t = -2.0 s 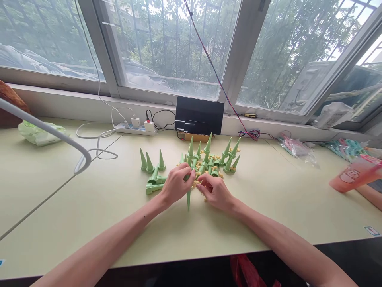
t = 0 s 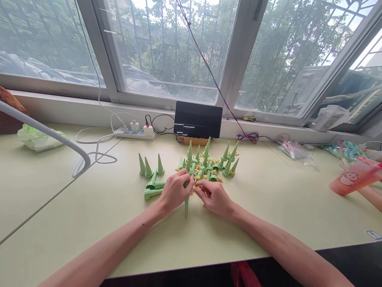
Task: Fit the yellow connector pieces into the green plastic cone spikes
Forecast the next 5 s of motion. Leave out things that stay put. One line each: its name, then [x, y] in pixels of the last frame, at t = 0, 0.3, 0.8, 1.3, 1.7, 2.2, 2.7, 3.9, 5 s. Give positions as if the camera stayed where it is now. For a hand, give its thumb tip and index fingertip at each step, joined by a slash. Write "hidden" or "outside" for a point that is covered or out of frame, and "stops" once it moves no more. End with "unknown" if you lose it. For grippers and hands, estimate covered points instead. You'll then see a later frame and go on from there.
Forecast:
green plastic cone spike: [186, 200] [186, 201] [184, 204] [182, 207] [183, 205] [181, 200] [181, 200] [181, 200] [183, 205]
left hand: [193, 177]/[188, 188] [192, 178]/[186, 189] [192, 177]/[186, 188] [192, 182]/[191, 191] [186, 172]/[190, 172] [196, 135]/[199, 127] [198, 137]/[204, 128] [190, 124]/[190, 122] [186, 189]/[186, 190]
right hand: [197, 191]/[194, 190] [198, 189]/[197, 193] [197, 191]/[201, 201] [195, 197]/[206, 206] [197, 197]/[203, 208] [181, 229]/[190, 235] [174, 240]/[181, 238] [182, 227]/[191, 235] [200, 188]/[201, 197]

